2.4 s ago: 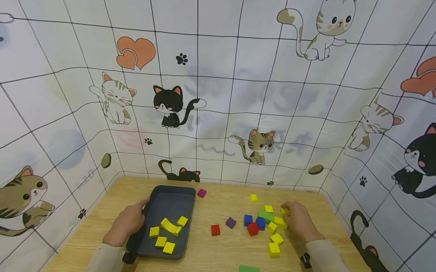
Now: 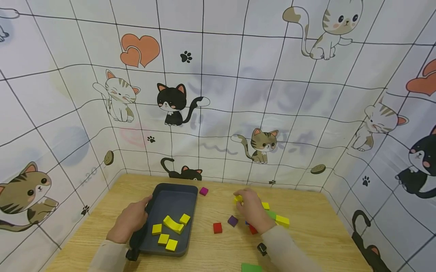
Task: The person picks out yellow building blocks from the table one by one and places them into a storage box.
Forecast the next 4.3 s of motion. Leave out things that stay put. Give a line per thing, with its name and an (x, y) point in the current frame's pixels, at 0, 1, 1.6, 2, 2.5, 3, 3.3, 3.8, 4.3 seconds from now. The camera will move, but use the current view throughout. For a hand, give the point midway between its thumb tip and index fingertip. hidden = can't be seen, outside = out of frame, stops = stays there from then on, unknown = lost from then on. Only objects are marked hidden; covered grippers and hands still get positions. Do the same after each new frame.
yellow cube block: (238, 199) (193, 205) (174, 212) (178, 216) stops
right hand: (238, 200) (194, 206) (175, 214) (175, 214) (184, 211) (208, 204) (225, 200) (245, 195) (253, 196)

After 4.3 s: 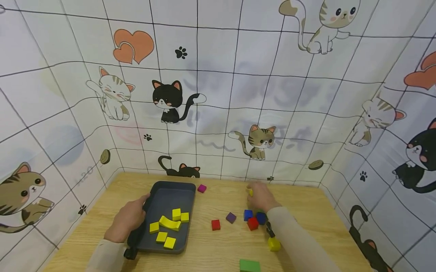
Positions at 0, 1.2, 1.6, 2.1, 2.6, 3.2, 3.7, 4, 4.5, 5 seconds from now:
rounded yellow block: (251, 192) (246, 194) (237, 193) (223, 195) (209, 198) (194, 200) (186, 201) (185, 206) (186, 209) (186, 209)
right hand: (251, 193) (248, 196) (238, 195) (224, 197) (210, 200) (195, 203) (187, 204) (185, 204) (187, 203) (198, 204)

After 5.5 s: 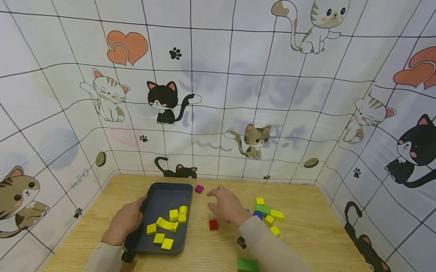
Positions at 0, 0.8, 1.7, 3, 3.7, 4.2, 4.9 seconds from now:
yellow cube block: (260, 201) hidden (258, 199) (248, 195) (223, 192) (203, 193) (185, 194)
right hand: (211, 201) (242, 197) (257, 200) (248, 197) (224, 194) (203, 195) (185, 195)

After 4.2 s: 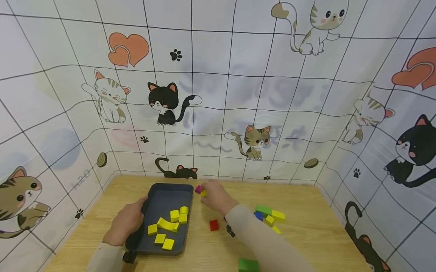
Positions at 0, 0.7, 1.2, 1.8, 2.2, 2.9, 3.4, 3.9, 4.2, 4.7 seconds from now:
yellow cube block: (204, 193) (185, 194) (181, 201) stops
right hand: (204, 196) (185, 196) (181, 197) (187, 197) (199, 198) (227, 203) (248, 206) (269, 209) (276, 212) (278, 215)

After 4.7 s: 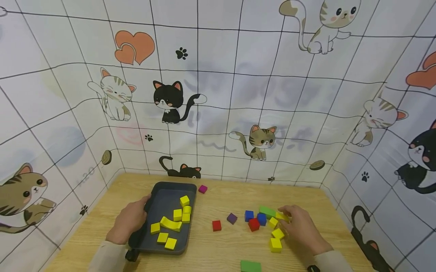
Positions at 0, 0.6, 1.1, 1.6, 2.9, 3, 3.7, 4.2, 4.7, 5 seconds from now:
long yellow rectangular block: (281, 216) (282, 216) (284, 215) (281, 212) (222, 216) (217, 216) (185, 228) (181, 232) stops
right hand: (282, 217) (283, 218) (286, 216) (282, 213) (223, 218) (217, 220) (187, 229) (184, 234) stops

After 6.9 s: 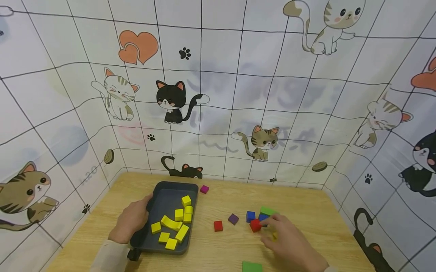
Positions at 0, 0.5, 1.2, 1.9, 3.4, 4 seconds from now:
yellow cube block: (277, 244) (277, 244) (273, 244) (255, 237) (213, 213) (186, 204)
right hand: (262, 235) (270, 248) (269, 249) (252, 240) (210, 216) (186, 208)

